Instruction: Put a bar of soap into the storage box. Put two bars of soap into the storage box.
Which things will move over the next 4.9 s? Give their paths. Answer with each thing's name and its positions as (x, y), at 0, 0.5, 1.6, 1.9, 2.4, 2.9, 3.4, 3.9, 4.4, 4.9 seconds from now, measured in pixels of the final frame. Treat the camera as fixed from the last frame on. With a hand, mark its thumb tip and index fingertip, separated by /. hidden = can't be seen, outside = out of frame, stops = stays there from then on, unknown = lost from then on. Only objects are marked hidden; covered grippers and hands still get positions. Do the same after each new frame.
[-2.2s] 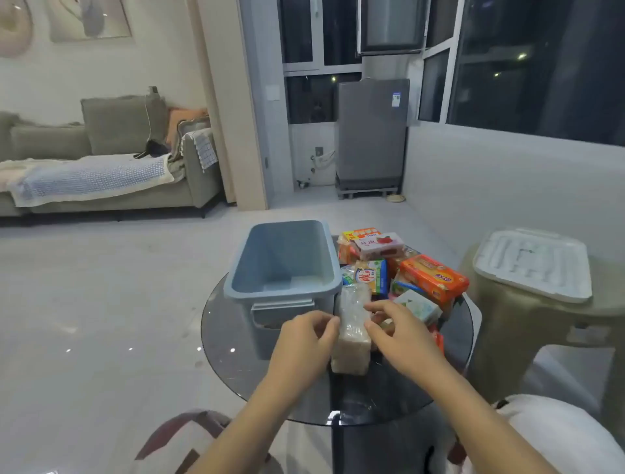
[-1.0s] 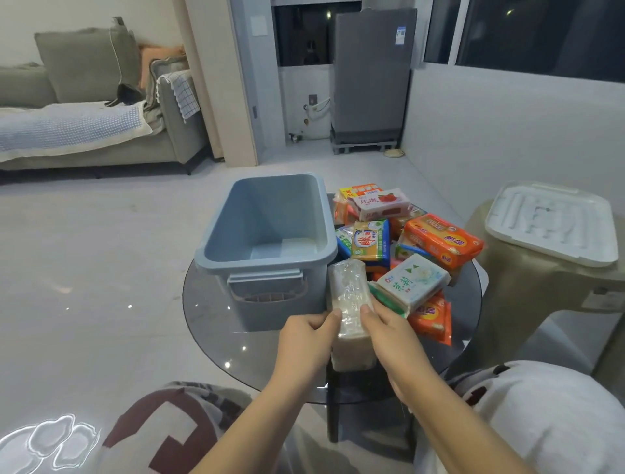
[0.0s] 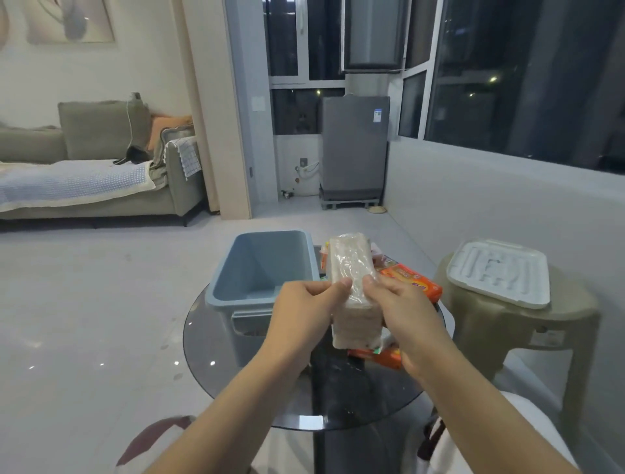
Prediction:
white soap in clear wrap: (354, 290) (288, 213) (272, 280) (271, 273) (282, 274) (300, 272) (300, 278) (301, 272) (319, 253) (319, 253)
left hand: (351, 276)/(359, 300) (287, 215)/(290, 222) (266, 277)/(269, 284) (270, 273)/(268, 285) (279, 272)/(281, 280) (294, 278)/(297, 277) (293, 278)/(297, 287) (300, 258)/(297, 273) (336, 222)/(338, 223) (370, 246)/(357, 251)
right hand: (365, 274)/(355, 276) (295, 211)/(292, 207) (284, 270)/(276, 276) (277, 255)/(277, 261) (298, 254)/(311, 235) (307, 254)/(317, 233) (306, 256)/(315, 235) (309, 251)/(310, 233) (361, 240)/(359, 236) (382, 248)/(381, 259)

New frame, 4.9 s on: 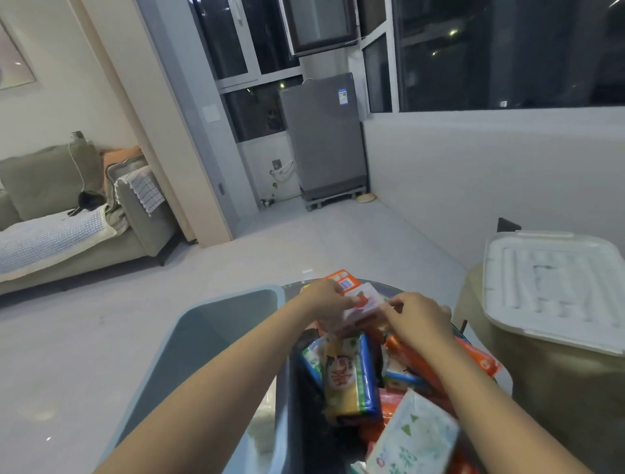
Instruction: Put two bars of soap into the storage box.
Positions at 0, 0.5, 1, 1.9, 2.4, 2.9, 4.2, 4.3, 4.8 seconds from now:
white soap pack with red rose: (359, 304) (355, 309) (391, 354) (416, 442) (412, 446) (308, 370) (234, 435) (247, 436) (265, 446)
white and green soap pack: (414, 437) (414, 437) (414, 437) (414, 437) outside (274, 449) outside hidden hidden
left hand: (364, 297)/(348, 304) (363, 291)/(348, 293) (392, 346)/(381, 350) (417, 407)/(399, 432) (411, 418)/(400, 427) (313, 343)/(306, 337) (250, 397)/(251, 432) (256, 404)/(261, 434) (272, 433)/(271, 455)
right hand: (383, 296)/(384, 309) (380, 289)/(373, 293) (400, 322)/(409, 328) (440, 437)/(446, 437) (426, 445)/(421, 452) (327, 356)/(327, 371) (263, 349)/(263, 330) stops

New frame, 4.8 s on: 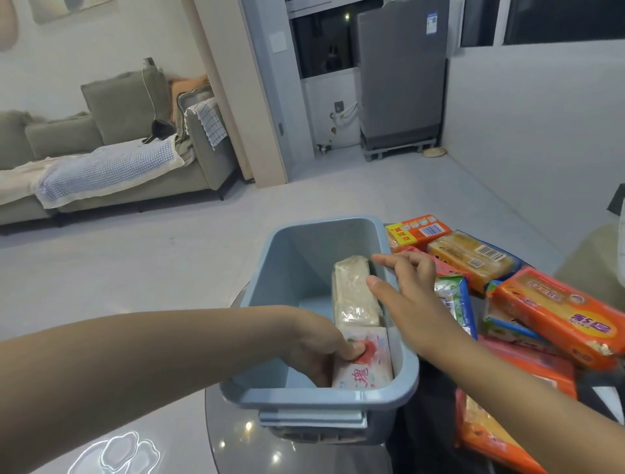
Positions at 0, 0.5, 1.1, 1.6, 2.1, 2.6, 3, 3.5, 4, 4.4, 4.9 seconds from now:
yellow soap bar with blue-green label: (454, 303) (454, 303) (454, 303) (454, 303) (453, 313) (507, 267) (462, 236) (460, 221) (454, 221) (450, 215) (363, 239)
yellow soap bar with barcode and blue edge: (473, 257) (473, 257) (473, 257) (473, 257) (473, 257) (473, 257) (473, 257) (474, 254) (471, 257) (485, 215) (434, 205)
left hand: (363, 351)/(365, 369) (365, 354)/(352, 370) (360, 271)/(369, 278) (473, 282)/(465, 259) (437, 316)/(433, 310) (475, 257)/(450, 246) (438, 227)/(419, 227) (436, 211)/(414, 211) (429, 212)/(412, 216) (418, 211)/(404, 216) (338, 233)/(351, 240)
right hand: (367, 274)/(368, 252) (369, 277)/(369, 253) (409, 296)/(398, 269) (492, 302)/(480, 316) (472, 313)/(464, 331) (531, 252)/(518, 278) (485, 252)/(490, 242) (467, 269)/(493, 264) (467, 255)/(488, 270) (488, 209)/(502, 238) (442, 195)/(439, 222)

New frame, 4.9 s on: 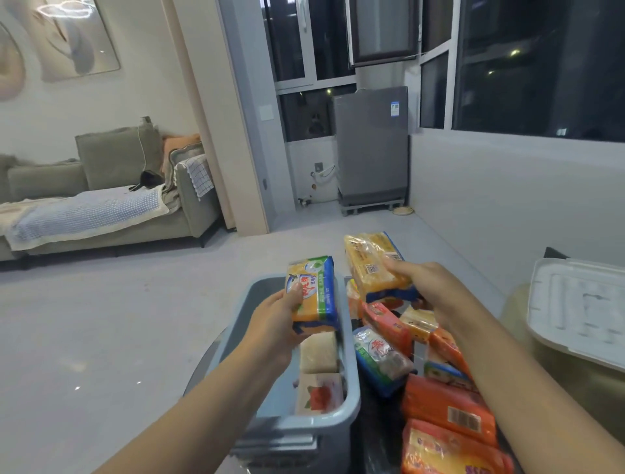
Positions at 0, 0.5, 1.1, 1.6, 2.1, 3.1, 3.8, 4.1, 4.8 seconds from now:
yellow soap bar with blue-green label: (312, 293) (305, 320) (314, 315) (318, 340) stops
yellow soap bar with barcode and blue edge: (377, 266) (340, 290) (346, 297) (335, 297) (313, 305) (328, 301) (322, 323) stops
orange soap twin pack with yellow label: (353, 296) (353, 296) (353, 296) (353, 296) (353, 296) (353, 296) (353, 296) (388, 288) (407, 258)
left hand: (302, 287)/(313, 292) (299, 310)/(306, 318) (306, 318)/(319, 316) (295, 269)/(319, 284) (303, 297)/(311, 295) (326, 279)/(311, 266) (406, 268)/(389, 259) (397, 287)/(388, 264) (410, 255)/(397, 218)
right hand: (381, 258)/(381, 279) (341, 281)/(346, 302) (351, 285)/(353, 306) (340, 282)/(341, 304) (340, 302)/(339, 289) (346, 308)/(348, 285) (421, 286)/(417, 285) (421, 295)/(418, 295) (420, 277)/(417, 277)

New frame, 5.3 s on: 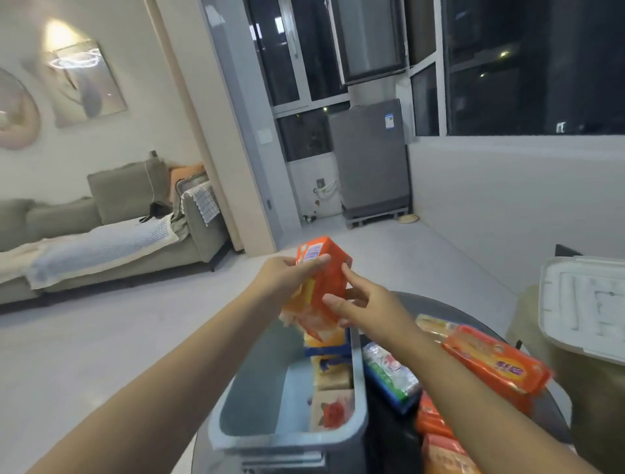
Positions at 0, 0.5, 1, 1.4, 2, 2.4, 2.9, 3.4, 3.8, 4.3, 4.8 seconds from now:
orange soap twin pack with yellow label: (318, 286) (274, 319) (274, 331) (281, 349) (290, 368) (295, 373) stops
large orange soap pack: (496, 364) (496, 364) (496, 364) (496, 364) (496, 364) (496, 364) (496, 364) (496, 364) (496, 364) (460, 358) (482, 359)
left hand: (330, 257)/(322, 274) (263, 308)/(269, 311) (265, 305)/(267, 312) (277, 306)/(294, 317) (273, 307)/(290, 332) (256, 309)/(279, 315) (283, 325)/(294, 351) (303, 320)/(329, 329) (304, 321)/(317, 335) (410, 336)/(416, 341) (436, 340)/(447, 355)
right hand: (322, 294)/(341, 256) (280, 301)/(287, 297) (281, 314)/(294, 317) (273, 306)/(282, 325) (278, 298)/(294, 330) (285, 297)/(290, 311) (325, 319)/(316, 337) (315, 357)/(309, 343) (347, 354)/(339, 340) (453, 339)/(437, 334) (470, 378)/(481, 334)

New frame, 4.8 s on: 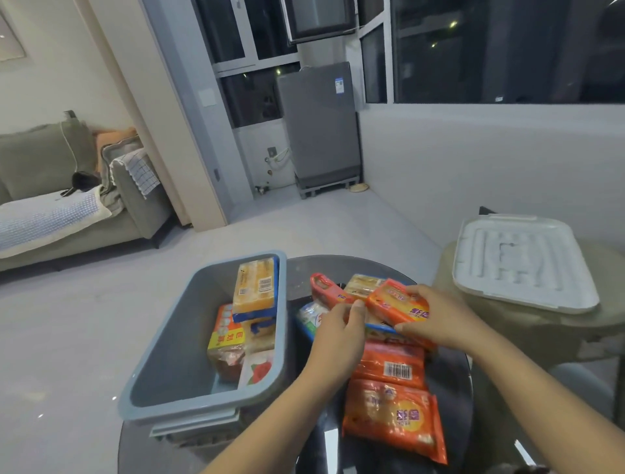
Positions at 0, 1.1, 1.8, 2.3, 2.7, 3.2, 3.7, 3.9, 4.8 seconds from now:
large orange soap pack: (402, 308) (382, 283) stops
yellow soap twin pack with blue-green label: (388, 332) (404, 320) (417, 311) (360, 273) (258, 262) (169, 306) (198, 349) (201, 362) (206, 374)
left hand: (358, 294)/(370, 307) (374, 305)/(375, 307) (390, 293)/(389, 294) (347, 254)/(338, 255) (243, 254)/(267, 252) (171, 287)/(190, 289) (191, 322)/(209, 334) (196, 333)/(209, 363) (207, 346)/(218, 355)
right hand: (390, 326)/(404, 287) (385, 286)/(391, 263) (426, 300)/(434, 303) (382, 265)/(388, 277) (290, 266)/(284, 276) (196, 298)/(208, 290) (200, 312)/(209, 330) (208, 322)/(216, 348) (221, 340)/(233, 373)

